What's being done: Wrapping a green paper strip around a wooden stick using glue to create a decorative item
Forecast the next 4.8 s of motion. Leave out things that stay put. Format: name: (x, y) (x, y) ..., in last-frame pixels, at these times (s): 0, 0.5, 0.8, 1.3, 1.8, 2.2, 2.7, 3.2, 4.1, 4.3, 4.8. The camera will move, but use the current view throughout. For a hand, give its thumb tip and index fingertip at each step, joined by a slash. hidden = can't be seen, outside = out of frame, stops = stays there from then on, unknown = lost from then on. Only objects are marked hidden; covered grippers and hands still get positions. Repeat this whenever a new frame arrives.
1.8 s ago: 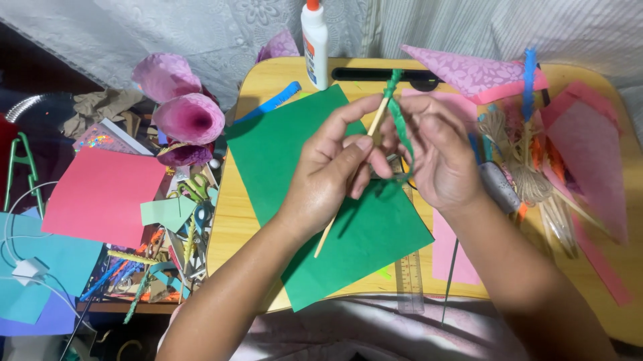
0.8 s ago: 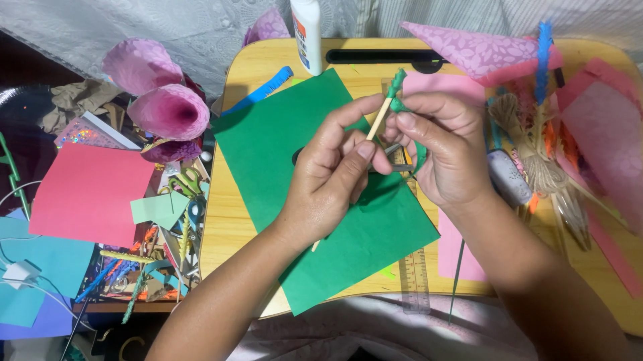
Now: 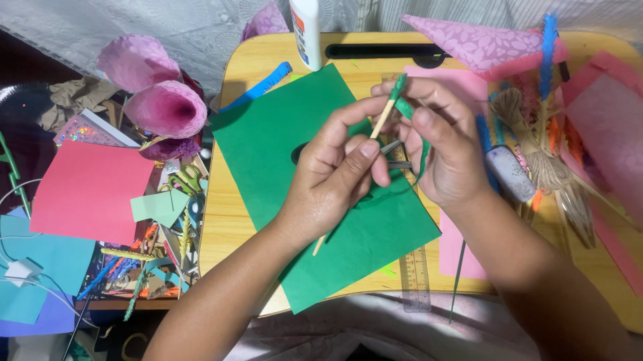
green paper strip: (425, 150) (423, 154) (424, 154) (422, 156) (424, 156) (422, 167) (421, 169) (425, 165) (428, 152) (433, 158) (399, 173)
left hand: (374, 143)/(385, 103) (383, 152)/(387, 106) (371, 144)/(379, 95) (373, 145)/(377, 95) (366, 141)/(378, 99) (373, 144)/(387, 102) (373, 143)/(383, 100) (375, 144)/(389, 117) (377, 144)/(387, 141) (382, 149)/(394, 147) (386, 154)/(398, 155)
right hand: (416, 114)/(399, 92) (408, 110)/(404, 105) (410, 112)/(407, 97) (406, 117)/(403, 106) (410, 115)/(404, 101) (401, 112)/(404, 98) (399, 115)/(399, 103) (405, 116)/(407, 103) (412, 114)/(409, 100) (415, 114)/(412, 105) (413, 119)/(406, 113)

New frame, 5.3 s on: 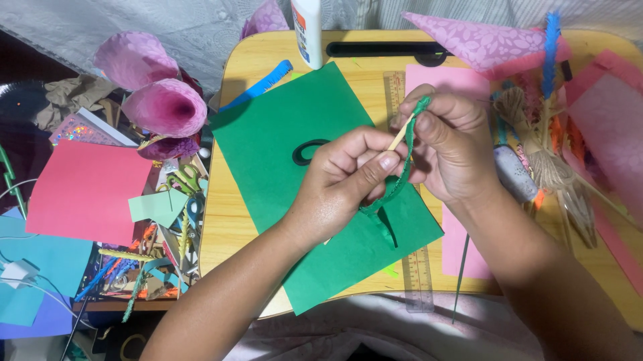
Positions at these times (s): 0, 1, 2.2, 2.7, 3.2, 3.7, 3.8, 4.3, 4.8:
wooden stick: (377, 171) (375, 173) (377, 179) (406, 179) (412, 161) (391, 196) (389, 196) (386, 195) (382, 192)
green paper strip: (402, 175) (398, 175) (390, 181) (384, 171) (364, 115) (350, 143) (348, 143) (344, 145) (362, 129)
left hand: (393, 157)/(404, 156) (395, 166)/(395, 162) (393, 162)/(390, 167) (355, 130)/(396, 171) (335, 111)/(335, 143) (382, 143)/(371, 131) (381, 142)/(369, 130) (373, 135)/(361, 138) (364, 134)/(344, 89)
right hand: (418, 121)/(406, 109) (411, 125)/(407, 117) (409, 114)/(398, 119) (428, 92)/(433, 104) (432, 86)/(435, 95) (389, 135)/(393, 129) (388, 135)/(391, 129) (386, 138)/(378, 131) (370, 149)/(366, 122)

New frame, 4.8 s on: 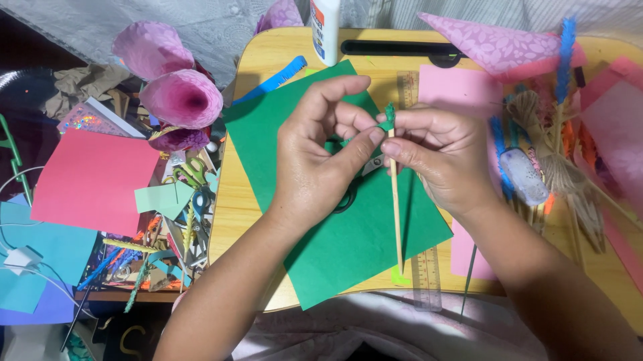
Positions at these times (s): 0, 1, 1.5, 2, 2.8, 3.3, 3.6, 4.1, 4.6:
wooden stick: (395, 191) (389, 190) (392, 187) (393, 188) (389, 189) (391, 188) (389, 183) (412, 157) (422, 145)
green paper strip: (380, 126) (381, 125) (381, 124) (380, 123) (373, 127) (373, 124) (372, 118) (380, 104) (381, 105)
left hand: (381, 131)/(364, 86) (380, 129)/(360, 88) (381, 129)/(360, 89) (380, 130)/(358, 88) (377, 128)/(358, 91) (379, 127)/(355, 82) (375, 120)/(349, 77) (403, 115)/(399, 91) (413, 102)/(400, 126)
right hand: (384, 147)/(382, 120) (385, 146)/(383, 120) (386, 144)/(397, 125) (384, 144)/(398, 130) (387, 145)/(395, 128) (386, 147)/(390, 128) (379, 151)/(388, 122) (410, 115)/(427, 87) (424, 107)/(444, 77)

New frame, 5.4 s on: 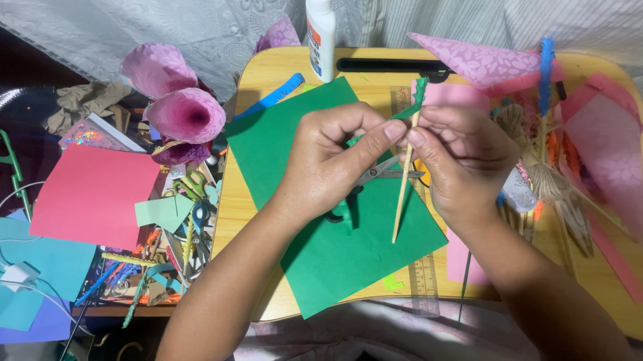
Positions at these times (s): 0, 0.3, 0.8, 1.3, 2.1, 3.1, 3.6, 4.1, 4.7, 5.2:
left hand: (399, 128)/(396, 147) (406, 134)/(397, 124) (405, 123)/(403, 131) (410, 123)/(403, 129) (417, 130)/(408, 139) (416, 130)/(405, 141) (416, 129)/(405, 142) (415, 128)/(406, 141) (417, 129)/(406, 143) (414, 130)/(404, 130)
right hand: (410, 129)/(428, 113) (413, 130)/(427, 115) (415, 131)/(428, 122) (429, 128)/(438, 120) (418, 136)/(438, 129) (420, 138)/(439, 132) (420, 139)/(433, 134) (420, 139)/(433, 134) (412, 143)/(431, 135) (418, 138)/(433, 129)

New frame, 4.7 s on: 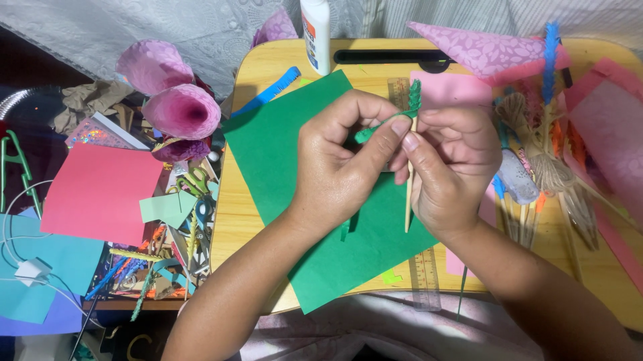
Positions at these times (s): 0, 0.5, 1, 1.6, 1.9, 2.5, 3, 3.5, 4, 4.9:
wooden stick: (411, 157) (415, 154) (427, 134) (425, 135) (426, 132) (422, 135) (424, 133) (421, 133) (421, 135) (420, 138)
green paper strip: (370, 131) (373, 126) (398, 113) (404, 119) (403, 115) (400, 111) (400, 112) (399, 113) stops
left hand: (408, 120)/(397, 134) (406, 121)/(396, 121) (398, 124)/(394, 130) (400, 131)/(396, 139) (395, 128)/(390, 136) (390, 122)/(384, 133) (390, 120)/(383, 131) (388, 123)/(382, 135) (390, 123)/(384, 135) (393, 126)/(386, 139)
right hand: (407, 134)/(426, 126) (413, 130)/(428, 120) (427, 111)/(442, 97) (424, 114)/(444, 102) (425, 119)/(439, 102) (429, 119)/(441, 107) (428, 121)/(439, 113) (421, 122)/(435, 109) (423, 126)/(433, 107) (424, 129)/(432, 108)

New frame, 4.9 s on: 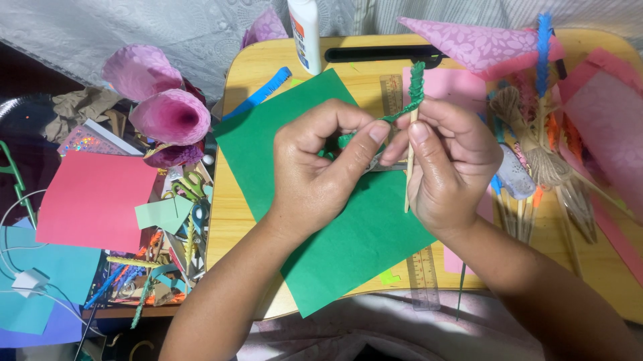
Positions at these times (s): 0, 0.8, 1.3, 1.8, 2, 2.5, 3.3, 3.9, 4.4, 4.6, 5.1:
wooden stick: (412, 137) (411, 140) (408, 140) (407, 138) (406, 138) (405, 141) (401, 141) (399, 141) stops
right hand: (416, 128)/(423, 106) (418, 127)/(425, 119) (405, 132)/(421, 118) (407, 130)/(427, 112) (409, 129)/(426, 113) (407, 131)/(419, 121) (398, 139)/(412, 119) (397, 133)/(417, 111) (394, 136)/(412, 121) (395, 138)/(406, 122) (388, 140)/(401, 115)

